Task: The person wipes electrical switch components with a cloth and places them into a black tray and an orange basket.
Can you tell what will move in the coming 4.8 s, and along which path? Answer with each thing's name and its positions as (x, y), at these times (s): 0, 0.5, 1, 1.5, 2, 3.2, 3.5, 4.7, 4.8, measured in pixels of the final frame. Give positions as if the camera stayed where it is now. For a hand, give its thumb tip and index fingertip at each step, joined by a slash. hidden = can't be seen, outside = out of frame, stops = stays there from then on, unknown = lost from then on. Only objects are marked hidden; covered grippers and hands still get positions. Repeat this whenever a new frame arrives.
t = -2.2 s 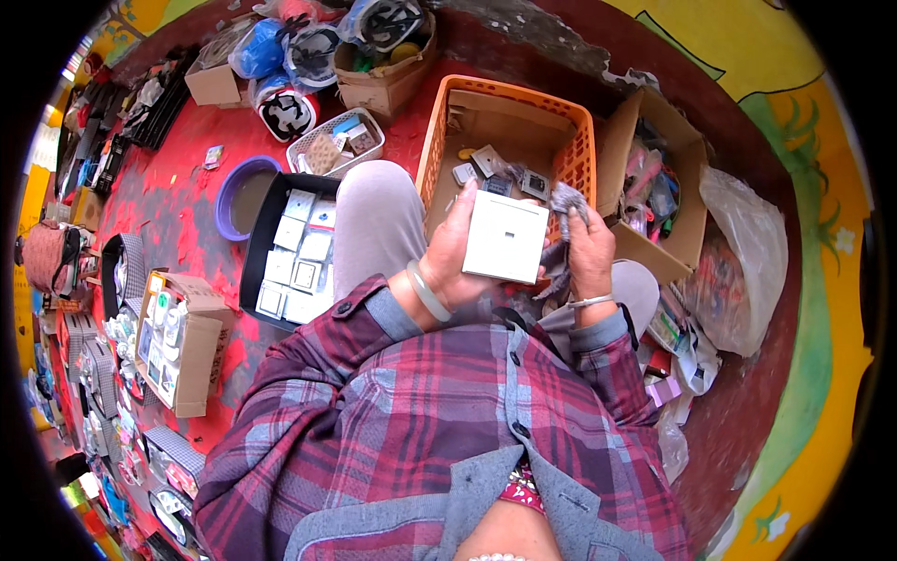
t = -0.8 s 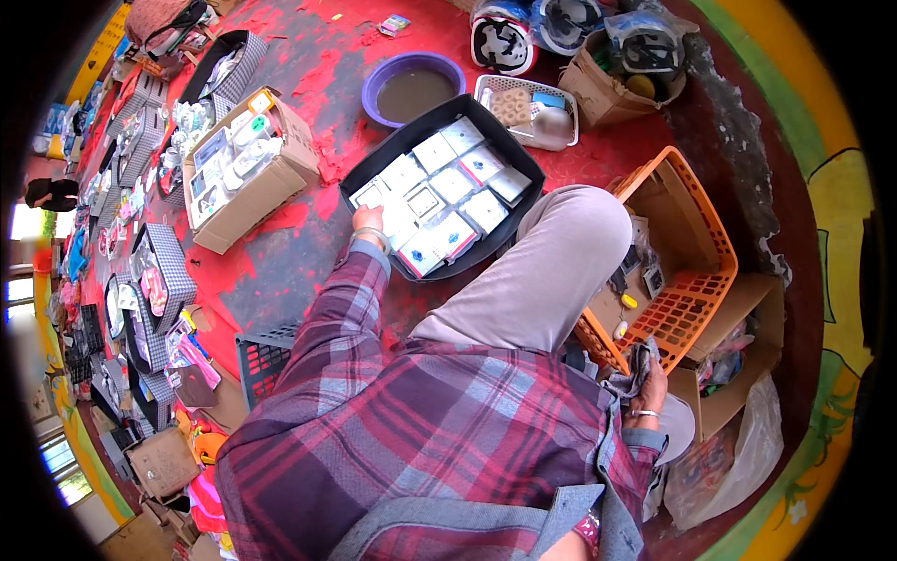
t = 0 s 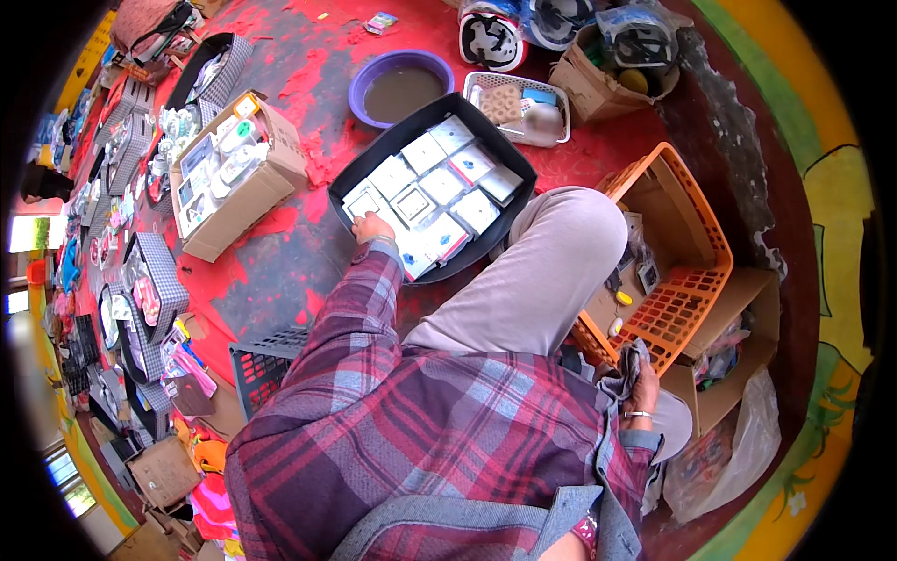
white square wall plate with small rectangular port: (390, 224) (394, 224) (417, 217) (417, 217) hidden hidden hidden hidden hidden
grey wiping cloth: (625, 370) (622, 368) (622, 369) (677, 369) (723, 372) (709, 406) (704, 397) (701, 344) (700, 344)
small clear plastic bag: hidden hidden hidden hidden (686, 276) (636, 255) (644, 248) (740, 306) (738, 304)
left hand: (375, 222)/(371, 218) (381, 230)/(369, 219) (395, 237)/(395, 216) (422, 167)/(417, 153) (691, 211)/(685, 201) (622, 250)/(626, 244) (630, 231)/(633, 235) (722, 292)/(727, 282) (720, 289)/(727, 276)
right hand: (643, 355)/(632, 350) (639, 354)/(629, 348) (637, 355)/(626, 349) (714, 383)/(704, 354) (745, 379)/(750, 360) (725, 412)/(720, 396) (725, 401)/(727, 385) (726, 323)/(724, 302) (724, 322)/(722, 301)

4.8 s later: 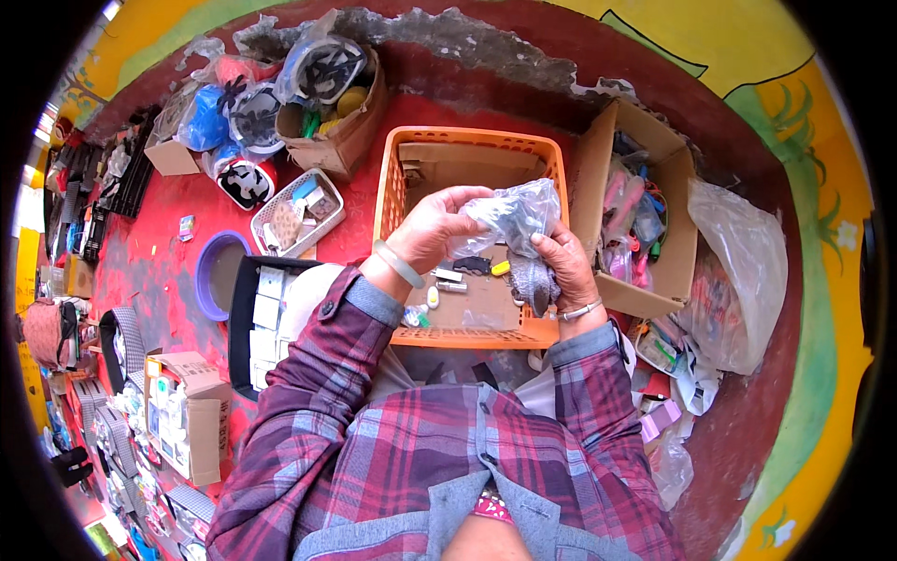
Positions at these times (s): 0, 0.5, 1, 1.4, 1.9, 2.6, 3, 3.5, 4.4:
grey wiping cloth: (533, 279) (523, 281) (528, 276) (526, 283) (533, 280) (537, 278) (529, 276) (515, 281) (512, 284)
small clear plastic bag: (510, 217) (516, 216) (521, 214) (497, 222) (497, 224) (515, 216) (494, 210) (472, 199) (456, 204)
left hand: (485, 222)/(496, 194) (496, 230)/(502, 175) (486, 217)/(491, 174) (487, 209)/(494, 194) (478, 206)/(487, 192) (474, 230)/(493, 199) (460, 205)/(474, 172) (449, 182)/(466, 158) (460, 185)/(461, 170)
right hand: (536, 236)/(524, 215) (530, 238)/(518, 209) (531, 237)/(536, 198) (531, 229)/(517, 208) (533, 233)/(525, 219) (570, 224)/(558, 202) (552, 224)/(538, 203) (529, 225)/(510, 209) (497, 245)/(511, 203)

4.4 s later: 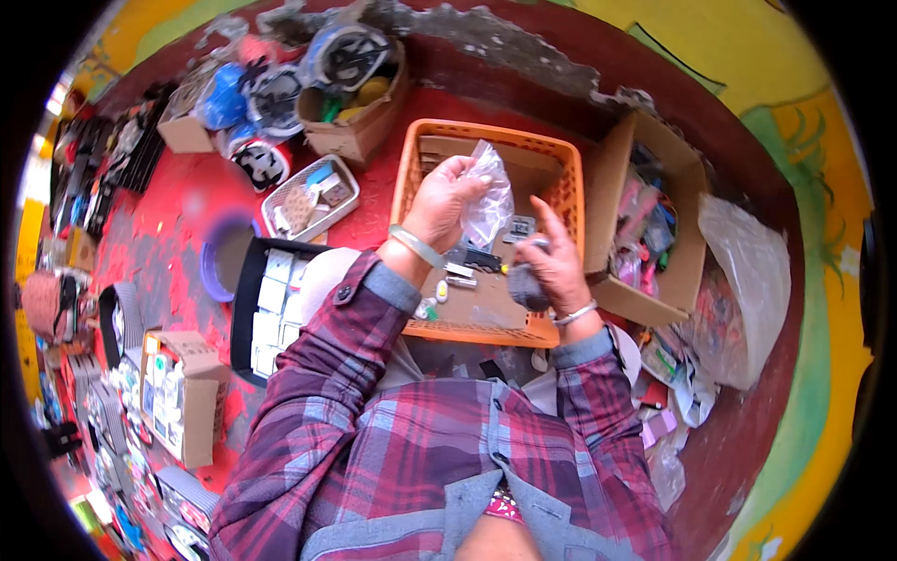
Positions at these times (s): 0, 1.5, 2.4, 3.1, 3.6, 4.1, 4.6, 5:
grey wiping cloth: (528, 280) hidden hidden (609, 278) (609, 289) (608, 287) (625, 256) (556, 233)
small clear plastic bag: (485, 196) (643, 495) hidden hidden hidden hidden hidden hidden
white square wall plate with round centre hole: (520, 229) (520, 229) (520, 229) (520, 229) (520, 229) (526, 233) (527, 183) (470, 179)
left hand: (487, 179)/(488, 165) (484, 223)/(487, 220) (489, 222)/(489, 218) (480, 244)/(473, 234) (509, 246)/(520, 222) (516, 247)/(525, 222) (490, 169)/(538, 167) (410, 139)/(490, 146)
right hand: (516, 241)/(532, 201) (627, 488)/(628, 483) (632, 489)/(638, 488) (644, 239)/(635, 232) (634, 269)/(617, 264) (632, 268)/(616, 263) (670, 235)/(652, 220) (595, 205)/(585, 200)

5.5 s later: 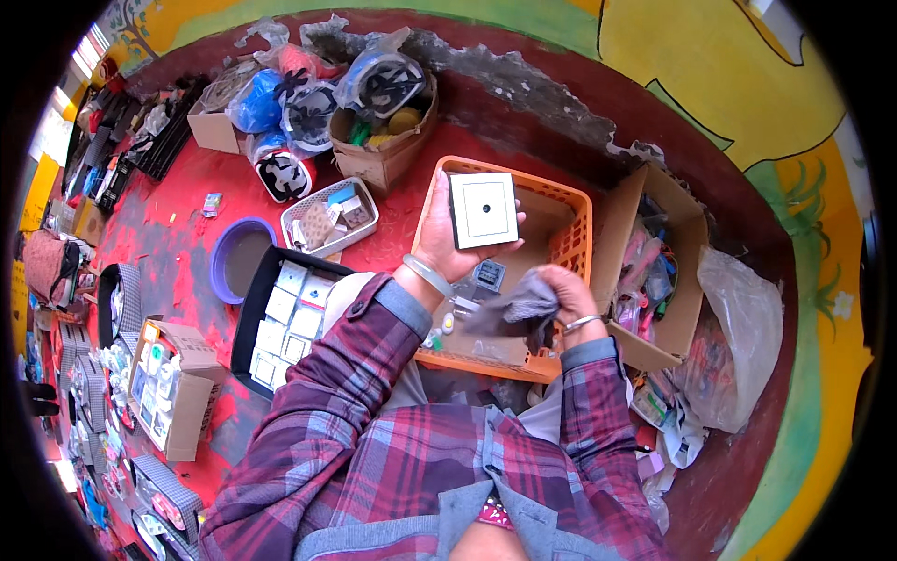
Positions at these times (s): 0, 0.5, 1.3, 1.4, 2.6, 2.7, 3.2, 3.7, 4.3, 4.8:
grey wiping cloth: (516, 309) (564, 256) (544, 273) (542, 284) (516, 220) (521, 226) (550, 282) (522, 278) (561, 269) (536, 271)
white square wall plate with round centre hole: (484, 209) (496, 223) (533, 280) (532, 277) (492, 237) (499, 242) (535, 266) (514, 293) (531, 255) (525, 262)
left hand: (434, 172)/(498, 180) (456, 185)/(517, 195) (524, 236)/(557, 259) (523, 234)/(557, 258) (473, 200)/(522, 213) (486, 207)/(529, 222) (516, 219)/(552, 249) (518, 246)/(534, 262) (515, 212)/(550, 238) (526, 230)/(540, 237)
right hand: (546, 268)/(540, 268) (586, 253)/(583, 228) (566, 244)/(554, 241) (567, 244)/(555, 242) (496, 277)/(499, 239) (503, 272)/(506, 235) (586, 239)/(565, 241) (531, 249)/(530, 243) (592, 241)/(565, 241) (552, 240)/(536, 233)

